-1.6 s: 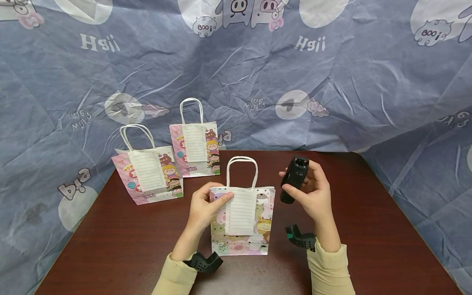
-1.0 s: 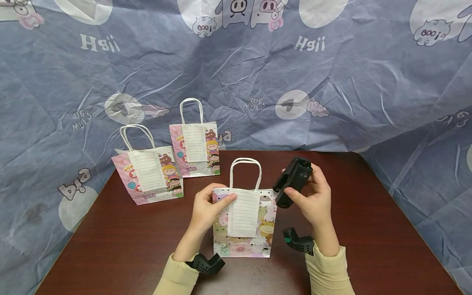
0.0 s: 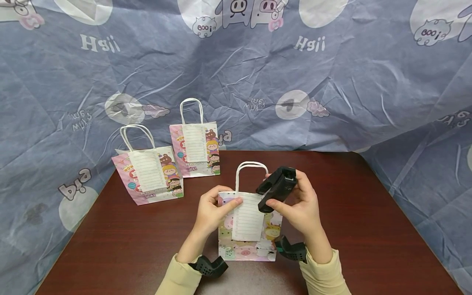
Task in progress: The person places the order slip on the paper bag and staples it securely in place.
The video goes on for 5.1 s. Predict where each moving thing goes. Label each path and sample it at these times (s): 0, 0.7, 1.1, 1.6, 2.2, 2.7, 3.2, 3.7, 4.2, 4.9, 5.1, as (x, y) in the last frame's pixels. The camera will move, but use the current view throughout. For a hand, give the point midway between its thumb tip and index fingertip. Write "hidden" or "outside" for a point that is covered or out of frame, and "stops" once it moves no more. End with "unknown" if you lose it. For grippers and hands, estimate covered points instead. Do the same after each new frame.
pastel animal-print paper bag with order slip: (249, 226) (250, 227) (250, 227) (251, 229) (253, 230) (252, 232) (254, 234) stops
black stapler: (277, 188) (267, 188) (265, 188) (260, 189) (261, 189) (263, 189) (263, 190) (259, 192) stops
left hand: (243, 198) (244, 198) (245, 199) (246, 200) (247, 201) (249, 202) (254, 207) stops
right hand: (279, 187) (267, 186) (265, 185) (260, 188) (263, 187) (264, 187) (263, 188) (259, 191) (276, 184) (262, 203) (261, 206)

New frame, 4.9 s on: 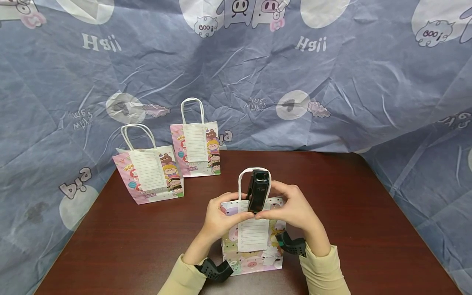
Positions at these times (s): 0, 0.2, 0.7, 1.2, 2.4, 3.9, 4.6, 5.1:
pastel animal-print paper bag with order slip: (253, 236) (253, 236) (250, 236) (248, 238) (249, 233) (243, 206) (240, 202) (238, 193)
black stapler: (258, 192) (258, 191) (256, 191) (256, 189) (263, 186) (294, 164) (296, 160) (290, 166)
left hand: (255, 207) (255, 207) (252, 208) (252, 208) (251, 206) (230, 186) (226, 189) (223, 186)
right hand: (262, 203) (261, 206) (258, 207) (257, 206) (262, 196) (290, 172) (297, 167) (301, 167)

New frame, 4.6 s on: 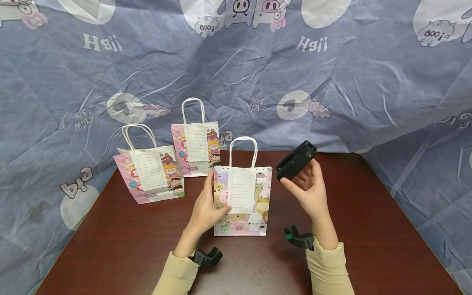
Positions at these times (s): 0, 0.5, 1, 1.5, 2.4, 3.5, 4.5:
pastel animal-print paper bag with order slip: (241, 202) (238, 193) (235, 186) (230, 181) (236, 175) (238, 171) (239, 169)
black stapler: (296, 161) (291, 166) (285, 175) (282, 182) (291, 194) (288, 199) (288, 199)
left hand: (226, 189) (223, 186) (221, 187) (217, 187) (222, 189) (225, 186) (225, 186)
right hand: (297, 167) (302, 167) (296, 173) (292, 180) (299, 190) (299, 191) (301, 185)

